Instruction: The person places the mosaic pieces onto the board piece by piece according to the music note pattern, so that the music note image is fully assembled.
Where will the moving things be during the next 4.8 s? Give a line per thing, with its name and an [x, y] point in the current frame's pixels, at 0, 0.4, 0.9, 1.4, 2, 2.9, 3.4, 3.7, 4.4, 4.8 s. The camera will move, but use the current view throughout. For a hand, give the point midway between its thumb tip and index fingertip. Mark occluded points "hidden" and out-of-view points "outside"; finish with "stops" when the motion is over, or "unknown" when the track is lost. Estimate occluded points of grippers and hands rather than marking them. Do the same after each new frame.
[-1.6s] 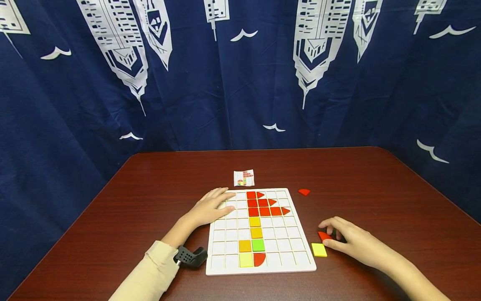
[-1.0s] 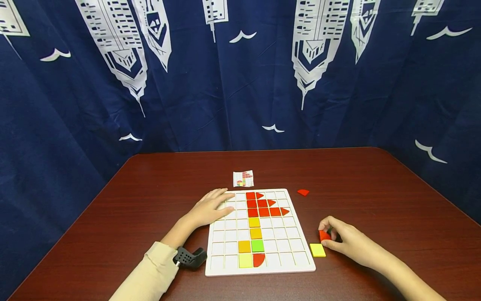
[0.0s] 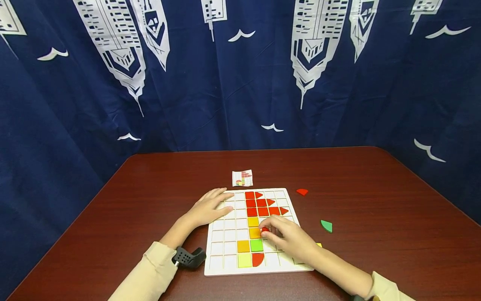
red quarter-circle tile: [265, 230] [249, 234] [242, 232] [241, 231] [241, 233] stops
right hand: [266, 233] [250, 236] [242, 235] [241, 233] [242, 234] [251, 223] [286, 190] [303, 189] [305, 196] [307, 197]

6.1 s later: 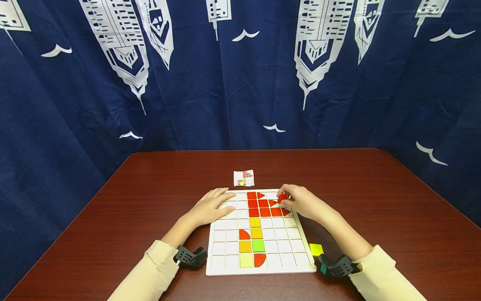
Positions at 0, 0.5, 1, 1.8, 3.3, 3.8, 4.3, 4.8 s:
red quarter-circle tile: [283, 198] [256, 215] [242, 230] [237, 231] [232, 235] stops
right hand: [285, 201] [262, 216] [246, 230] [241, 229] [239, 233] [273, 228] [307, 227] [319, 246]

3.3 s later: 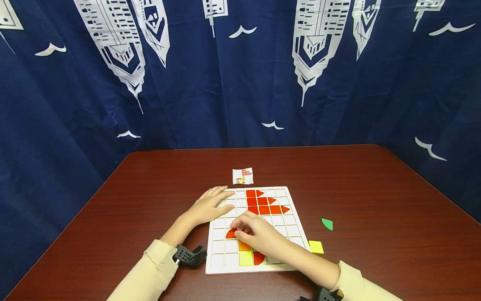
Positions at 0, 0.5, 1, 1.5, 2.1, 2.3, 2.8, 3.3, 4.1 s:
yellow square tile: [316, 247] [316, 247] [316, 247] [316, 247] [317, 244] [317, 242] [309, 229] [284, 234] [240, 236]
right hand: [239, 231] [272, 226] [307, 224] [318, 243] [322, 245] [322, 243] [311, 230] [287, 234] [245, 235]

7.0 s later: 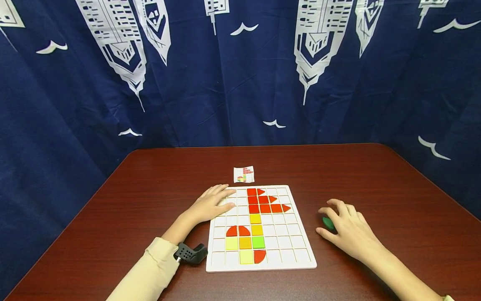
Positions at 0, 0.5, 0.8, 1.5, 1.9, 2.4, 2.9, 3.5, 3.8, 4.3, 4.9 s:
green quarter-circle tile: [328, 223] [328, 224] [330, 224] [327, 224] [324, 217] [296, 223] [258, 240] [240, 243] [237, 242] [225, 252] [229, 255]
right hand: [322, 221] [329, 228] [330, 228] [327, 228] [324, 219] [296, 226] [258, 242] [240, 244] [237, 242] [227, 251] [227, 258]

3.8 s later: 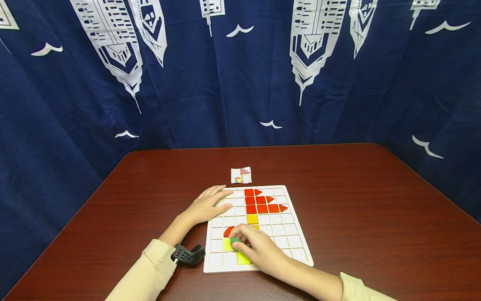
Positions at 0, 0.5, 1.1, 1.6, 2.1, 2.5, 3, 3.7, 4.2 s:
green quarter-circle tile: [234, 242] [223, 253] [227, 255] stops
right hand: [235, 242] [224, 252] [225, 259] [229, 258] [235, 261] [238, 263] [238, 259] [244, 258] [260, 214]

